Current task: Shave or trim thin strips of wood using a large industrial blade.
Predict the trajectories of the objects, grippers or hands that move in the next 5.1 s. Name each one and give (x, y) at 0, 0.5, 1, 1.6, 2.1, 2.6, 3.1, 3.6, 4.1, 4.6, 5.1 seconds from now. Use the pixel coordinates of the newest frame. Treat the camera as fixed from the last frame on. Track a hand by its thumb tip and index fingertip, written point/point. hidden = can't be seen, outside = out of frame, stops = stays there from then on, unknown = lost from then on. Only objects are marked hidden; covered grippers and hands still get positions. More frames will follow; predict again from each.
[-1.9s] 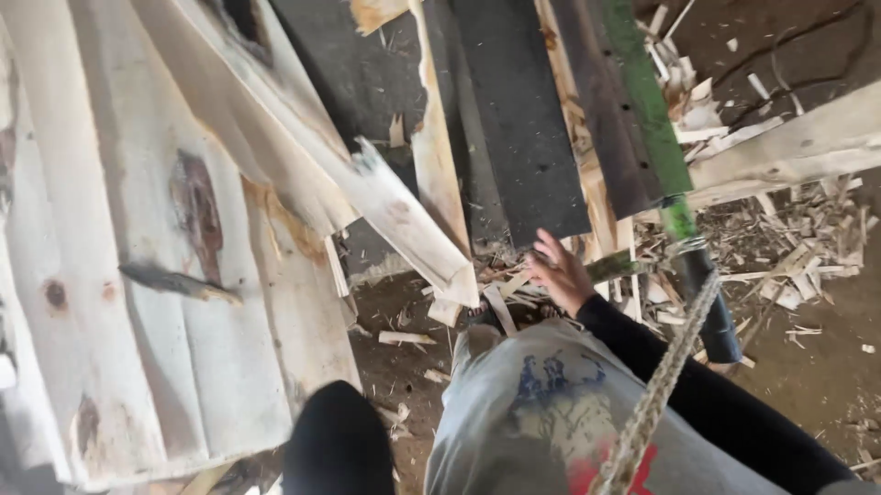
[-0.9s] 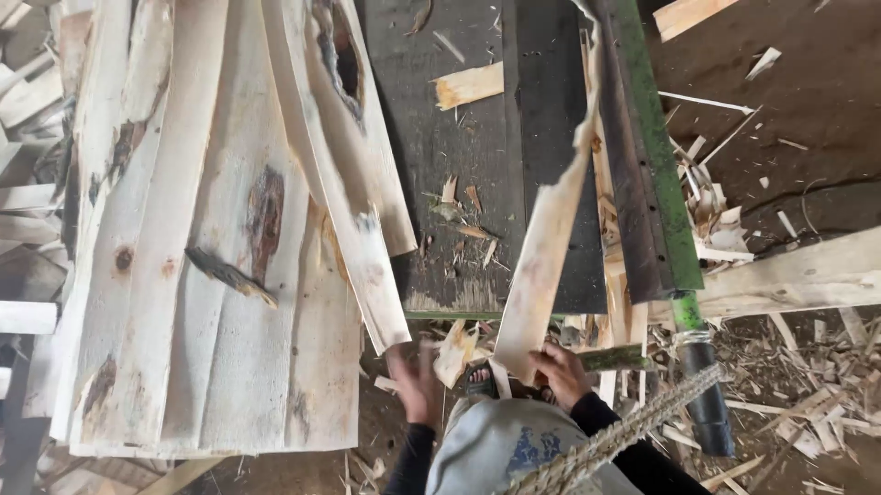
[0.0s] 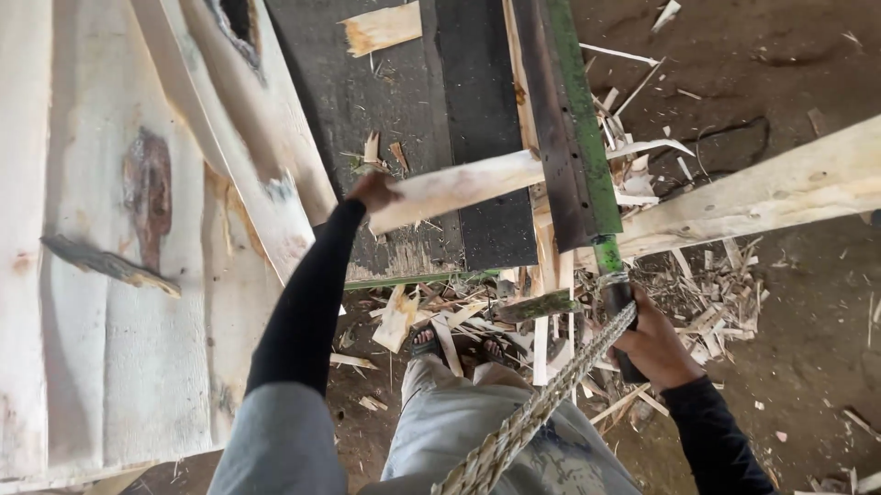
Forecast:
large green lever blade with handle: (571, 131) (561, 138) (570, 131) (579, 145) (568, 152) (567, 149) (564, 157) (554, 162) (551, 160) (552, 154) (576, 149)
tapered tan veneer strip: (468, 184) (477, 171) (450, 184) (486, 170) (495, 163) (500, 154) (511, 159) (508, 157) (509, 159) (503, 154) (503, 148)
left hand: (405, 198)/(402, 182) (422, 173)/(416, 160) (430, 217)/(426, 210) (488, 205)/(484, 210) (485, 198)/(480, 187) (526, 204)/(512, 199) (510, 208)/(489, 177) (503, 207)/(494, 173) (508, 211)/(497, 176) (516, 191)/(481, 166) (495, 179)/(483, 169)
right hand: (601, 327)/(606, 302) (603, 311)/(597, 310) (591, 324)/(602, 305) (590, 323)/(602, 298) (591, 328)/(594, 297) (583, 322)/(595, 299) (585, 323)/(599, 294) (583, 324)/(597, 296) (569, 327)/(585, 306) (574, 329)/(590, 312) (582, 324)/(597, 304)

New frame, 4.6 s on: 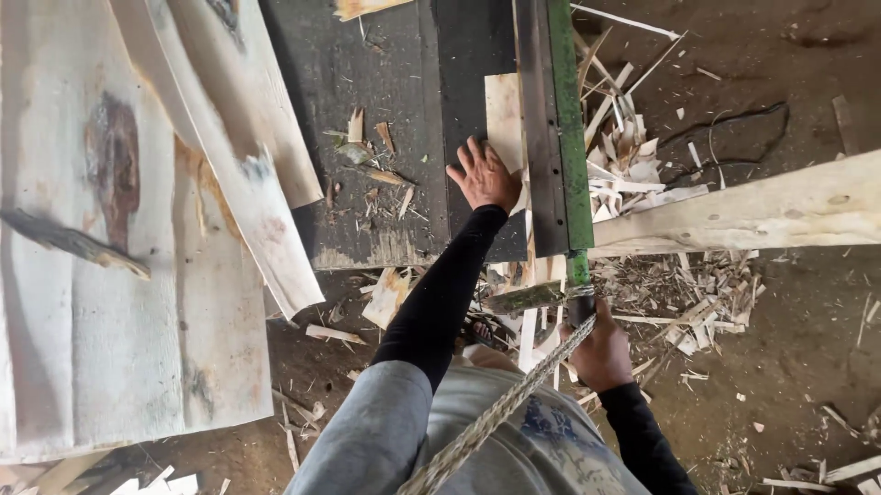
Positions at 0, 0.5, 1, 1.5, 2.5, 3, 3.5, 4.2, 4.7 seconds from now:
large green lever blade with handle: (556, 138) (573, 132) (576, 132) (572, 133) (581, 132) (554, 147) (572, 124) (587, 93) (587, 93)
tapered tan veneer strip: (505, 131) (507, 122) (445, 155) (466, 169) (481, 168) (474, 170) (459, 183) hidden hidden
left hand: (518, 172)/(482, 141) (498, 156)/(486, 144) (453, 169)/(457, 172) (426, 179)/(387, 169) (437, 159)/(432, 156) (434, 161)/(424, 158) (420, 206)/(415, 207) (91, 313)/(53, 314) (254, 307)/(253, 292)
right hand: (565, 326)/(585, 310) (573, 324)/(591, 304) (579, 333)/(598, 308) (580, 328)/(594, 305) (598, 343)/(614, 324) (555, 320)/(576, 299) (575, 321)/(595, 304) (473, 302)/(471, 288) (304, 297)/(321, 274)

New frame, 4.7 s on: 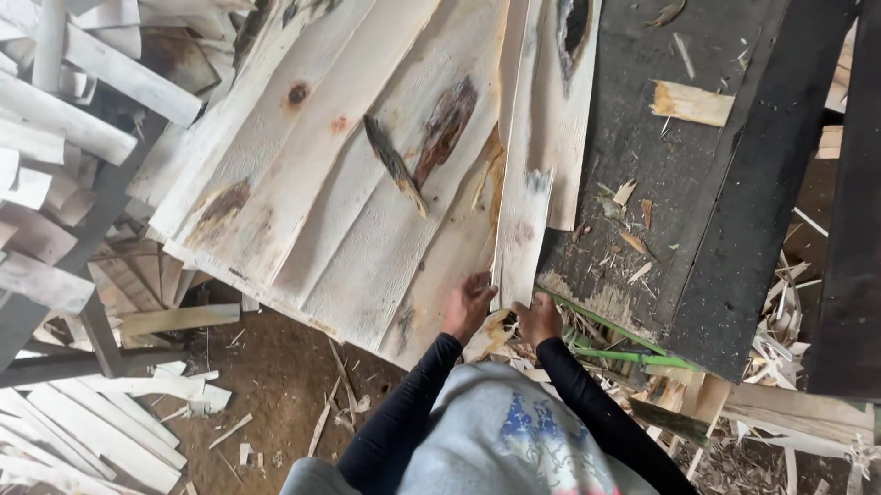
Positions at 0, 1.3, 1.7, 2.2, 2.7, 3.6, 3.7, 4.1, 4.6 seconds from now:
large green lever blade with handle: (854, 275) (854, 275) (854, 275) (860, 310) (849, 317) (807, 309) (811, 310) (815, 305) (801, 311)
pale veneer strip with grey stain: (523, 179) (680, 250) (711, 305) (687, 313) (713, 302) (702, 283) (702, 283) (701, 276) (720, 288)
left hand: (493, 286)/(488, 273) (624, 320)/(624, 312) (642, 363)/(652, 341) (649, 313)/(659, 296) (687, 273)/(682, 263) (700, 301)/(684, 265) (710, 321)/(692, 281) (718, 300)/(703, 302) (734, 310)/(710, 268)
right hand: (512, 302)/(533, 292) (619, 382)/(617, 376) (647, 432)/(642, 422) outside outside (800, 486)/(816, 476) (805, 487)/(821, 477) outside/(838, 482) outside/(812, 479)

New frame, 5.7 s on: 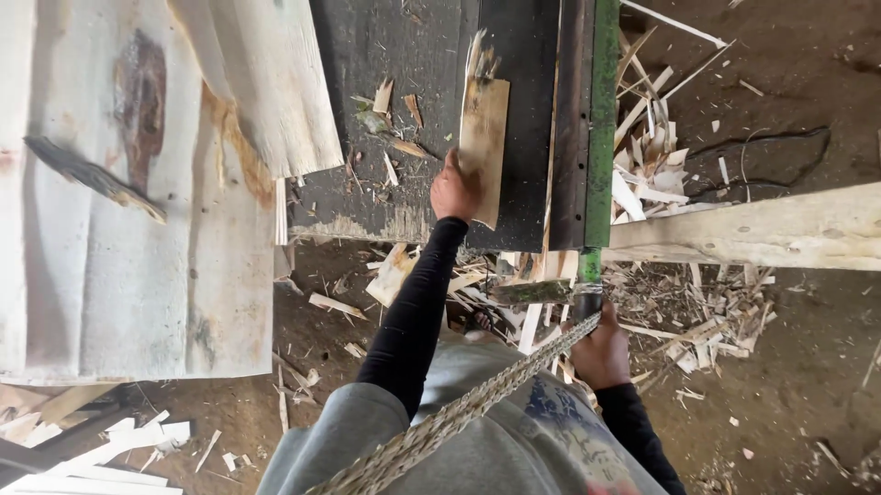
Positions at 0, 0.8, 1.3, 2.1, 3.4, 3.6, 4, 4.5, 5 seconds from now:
large green lever blade with handle: (589, 138) (589, 134) (575, 131) (563, 129) (584, 143) (572, 141) (589, 145) (580, 141) (548, 46)
pale veneer strip with grey stain: (483, 144) (483, 133) (493, 124) (469, 117) (520, 143) (524, 140) (531, 133) (477, 155) (447, 237)
left hand: (477, 173)/(446, 144) (447, 185)/(456, 137) (444, 145)/(476, 111) (442, 173)/(450, 122) (505, 179)/(502, 183) (509, 178)/(501, 177) (513, 174)/(504, 173) (478, 199)/(472, 192) (415, 280)/(420, 269)
right hand: (566, 324)/(586, 307) (582, 332)/(594, 302) (566, 327)/(589, 300) (552, 325)/(585, 297) (574, 328)/(592, 304) (565, 323)/(579, 299) (587, 321)/(598, 301) (571, 315)/(580, 304) (613, 297)/(585, 283)

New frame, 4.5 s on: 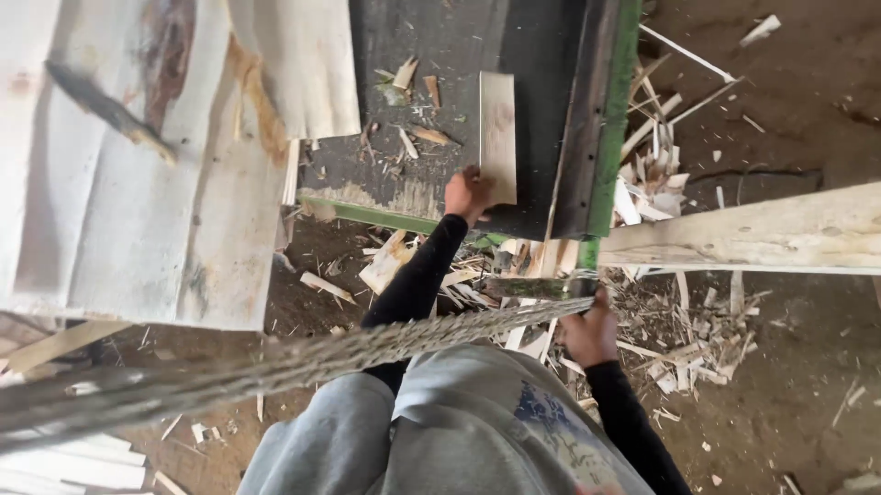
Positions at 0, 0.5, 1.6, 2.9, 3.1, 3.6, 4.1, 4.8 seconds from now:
large green lever blade with handle: (600, 131) (612, 22) stops
pale veneer strip with grey stain: (497, 138) (456, 210) hidden hidden hidden hidden hidden hidden
wide veneer sheet with knot hole: (306, 41) (306, 41) (306, 41) (337, 96) (334, 86) (328, 54) (364, 79) (374, 85)
left hand: (492, 180)/(486, 175) (417, 247)/(423, 239) (186, 266)/(145, 244) (312, 226)/(318, 213) (323, 225)/(321, 199) (340, 233)/(330, 219) (345, 197)/(326, 160) (397, 105)/(377, 88)
right hand: (564, 302)/(575, 294) (610, 286)/(584, 272) (334, 203)/(346, 183) (391, 289)/(426, 267) (393, 283)/(425, 260) (360, 318)/(370, 310) (448, 304)/(447, 306) (388, 323)/(386, 319)

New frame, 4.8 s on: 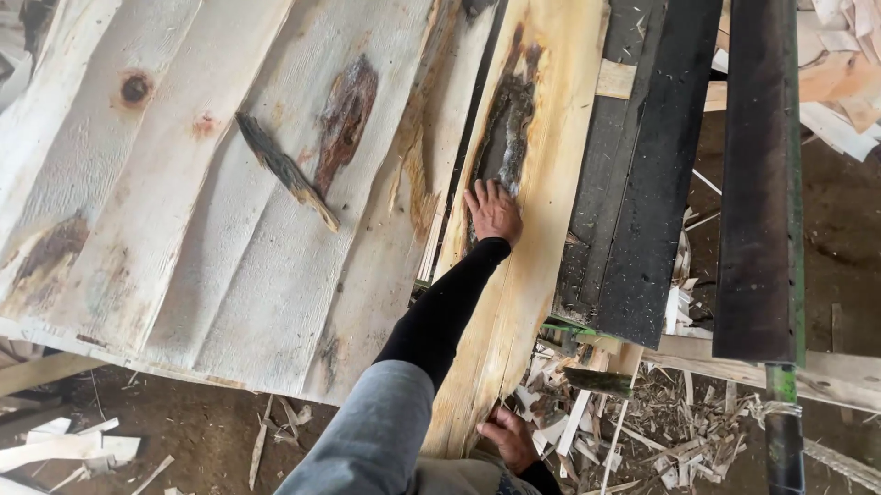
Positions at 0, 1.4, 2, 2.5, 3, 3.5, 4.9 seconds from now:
long dark bark piece: (509, 138) (510, 161) (412, 100) (475, 106) (640, 130) (531, 225) hidden
left hand: (517, 206)/(497, 186) (512, 195)/(504, 187) (452, 159)/(456, 146) (456, 240)/(446, 210) (458, 251)/(446, 223) (461, 252)/(450, 222) (435, 376)/(428, 354)
right hand: (482, 425)/(475, 418) (485, 318)/(510, 277) (470, 288)/(508, 244) (498, 213)/(497, 216) (637, 171)/(641, 168) (516, 306)/(517, 307) outside

